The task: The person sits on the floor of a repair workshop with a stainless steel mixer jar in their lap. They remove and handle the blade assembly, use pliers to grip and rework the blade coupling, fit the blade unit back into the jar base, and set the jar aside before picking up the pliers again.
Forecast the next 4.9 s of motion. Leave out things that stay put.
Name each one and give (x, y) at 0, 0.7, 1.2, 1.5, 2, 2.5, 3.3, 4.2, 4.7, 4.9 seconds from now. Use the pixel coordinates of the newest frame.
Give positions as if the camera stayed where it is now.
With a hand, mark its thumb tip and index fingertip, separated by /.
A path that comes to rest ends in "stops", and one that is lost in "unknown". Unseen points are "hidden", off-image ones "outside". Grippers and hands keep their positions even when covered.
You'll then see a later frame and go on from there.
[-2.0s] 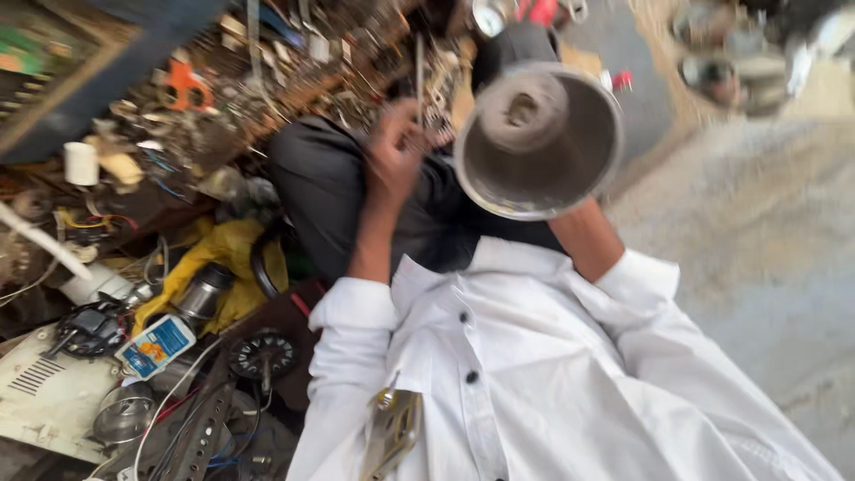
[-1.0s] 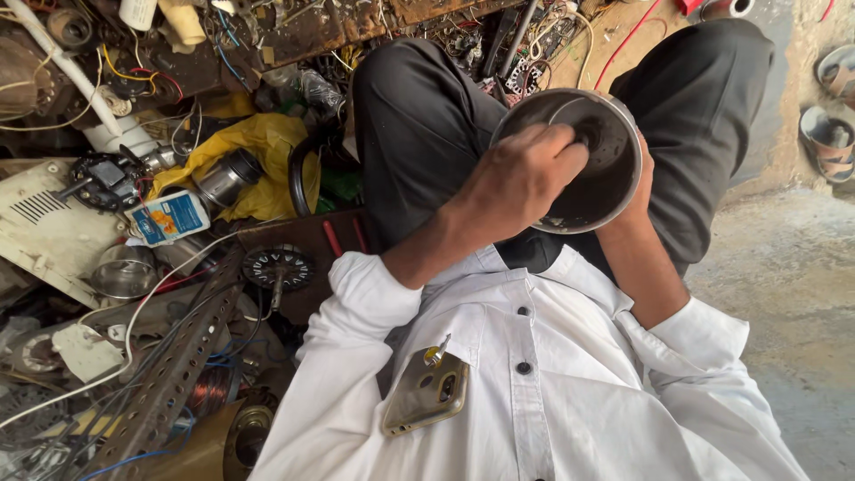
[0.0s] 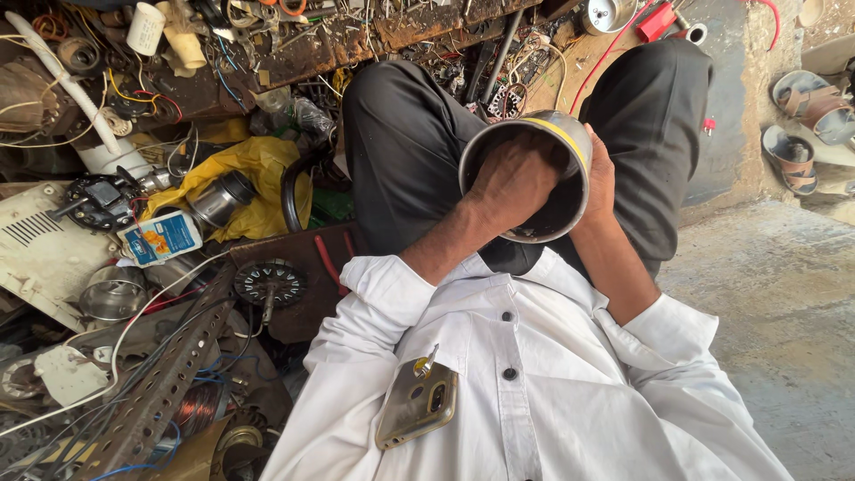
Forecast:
stainless steel mixer jar with yellow band: (528, 176) (522, 159) (525, 157) (522, 165) (538, 152) (544, 137) (558, 135) (539, 162) (553, 163) (591, 161)
left hand: (555, 168)/(562, 150) (535, 166)/(544, 143) (531, 162)/(533, 135) (547, 171)/(553, 142) (556, 144)/(555, 149) (558, 138)/(557, 137) (423, 101)/(449, 65) (417, 102)/(440, 66) (413, 98)/(440, 59) (408, 96)/(440, 56)
right hand: (590, 125)/(563, 122) (600, 137)/(597, 121) (605, 137)/(589, 127) (600, 123)/(572, 118) (563, 112)/(542, 109) (554, 96)/(532, 95) (561, 87)/(540, 85) (555, 114)/(537, 111) (573, 111)/(555, 106) (601, 113)/(582, 106)

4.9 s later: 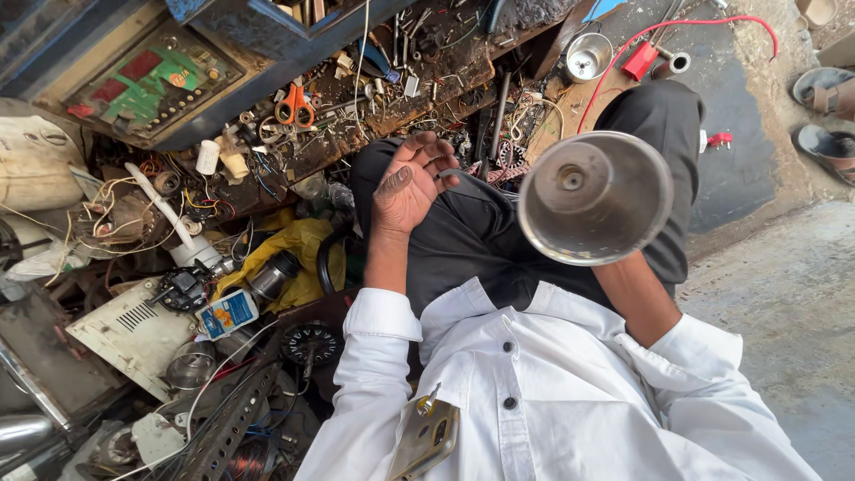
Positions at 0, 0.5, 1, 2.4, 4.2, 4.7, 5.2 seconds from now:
stainless steel mixer jar with yellow band: (594, 198) (692, 202) (770, 200) (591, 187) (626, 158) (621, 159) (618, 160)
right hand: (593, 154)/(574, 150) (642, 169)/(623, 163) (748, 177)/(717, 153) (610, 143)/(583, 135) (610, 143)/(578, 140) (606, 140)/(575, 134) (601, 137)/(571, 130)

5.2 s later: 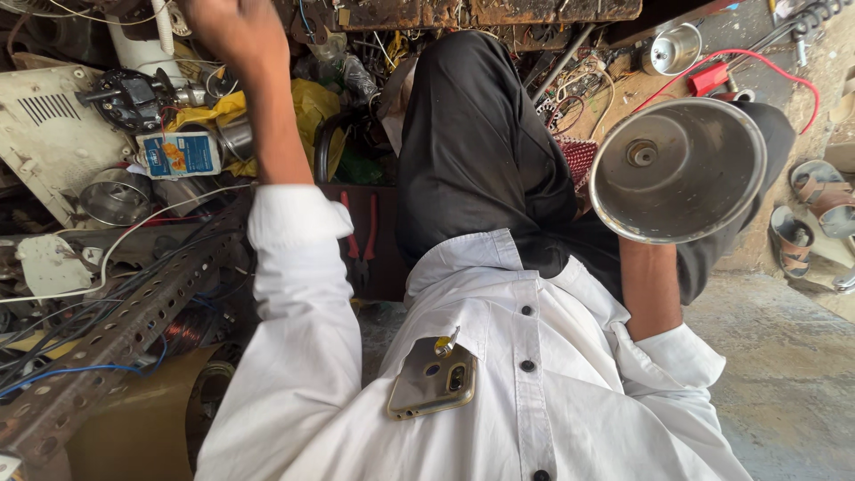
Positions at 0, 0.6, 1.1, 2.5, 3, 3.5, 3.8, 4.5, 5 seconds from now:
stainless steel mixer jar with yellow band: (677, 170) (617, 196) (562, 196) outside hidden hidden hidden hidden hidden
metal mixer blade assembly: hidden (322, 112) (440, 98) hidden hidden (528, 133) (551, 150) (565, 200) (567, 199)
left hand: outside (307, 107)/(329, 84) (433, 102)/(441, 80) outside unknown
right hand: (675, 140)/(650, 119) (640, 156)/(619, 132) (582, 150)/(559, 131) outside unknown

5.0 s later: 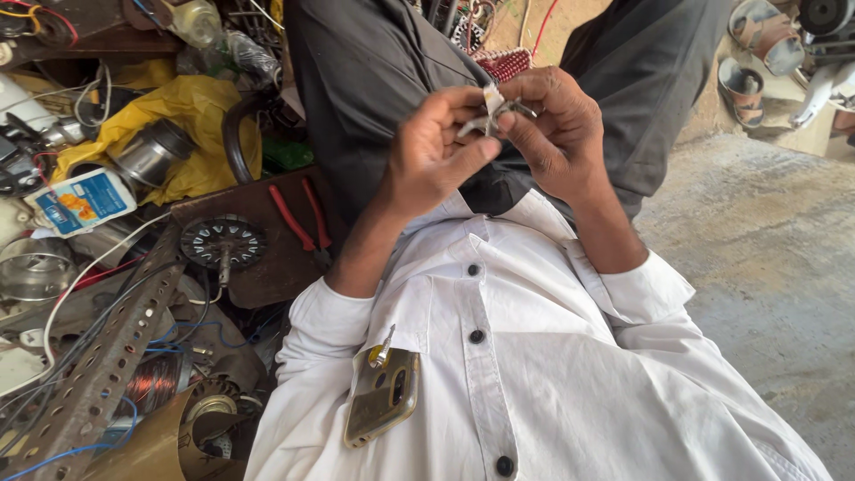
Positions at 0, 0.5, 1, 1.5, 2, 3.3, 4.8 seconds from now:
metal mixer blade assembly: (492, 115) outside outside (471, 3) hidden hidden (202, 246)
red-handled pliers: (309, 226) (309, 226) (309, 226) (309, 226) (309, 226) (301, 231) (359, 222)
left hand: (487, 144)/(485, 108) outside outside outside outside (321, 246)/(297, 251) (207, 246)/(209, 227)
right hand: (500, 119)/(502, 100) (560, 74)/(581, 30) (530, 70)/(537, 47) (581, 36)/(588, 23) (684, 43)/(688, 43) (580, 60)/(581, 50) (361, 254)/(364, 240)

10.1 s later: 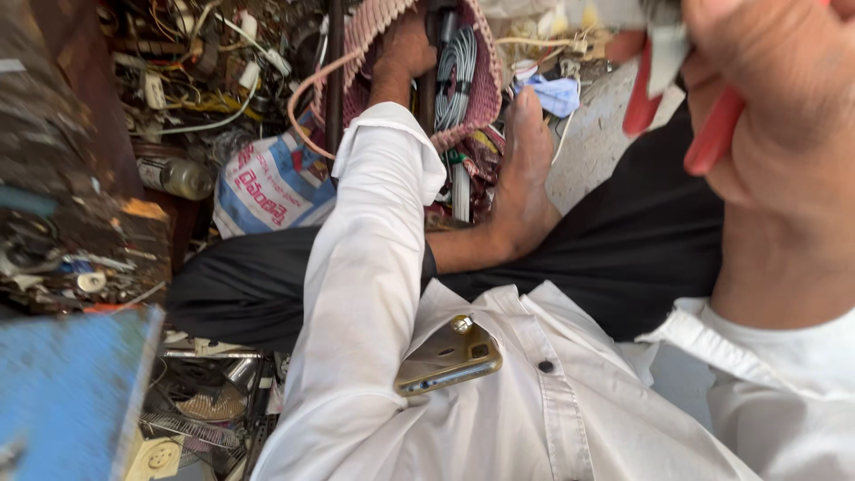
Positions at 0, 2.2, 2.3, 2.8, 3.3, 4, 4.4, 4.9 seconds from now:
metal mixer blade assembly: hidden (667, 14) (672, 14) outside (467, 276) (349, 431) (334, 432) (340, 411)
red-handled pliers: (684, 73) outside outside outside (593, 85) (317, 385) (302, 387) (312, 360)
left hand: (446, 34)/outside outside outside outside (437, 81)/(427, 67) (346, 452)/outside (334, 450)/outside (337, 426)/(307, 447)
right hand: outside/(662, 8) (725, 18)/(674, 17) (731, 19)/(674, 21) outside (537, 51)/(536, 30) (349, 404)/(332, 373) (339, 404)/(333, 389) (346, 385)/(344, 376)

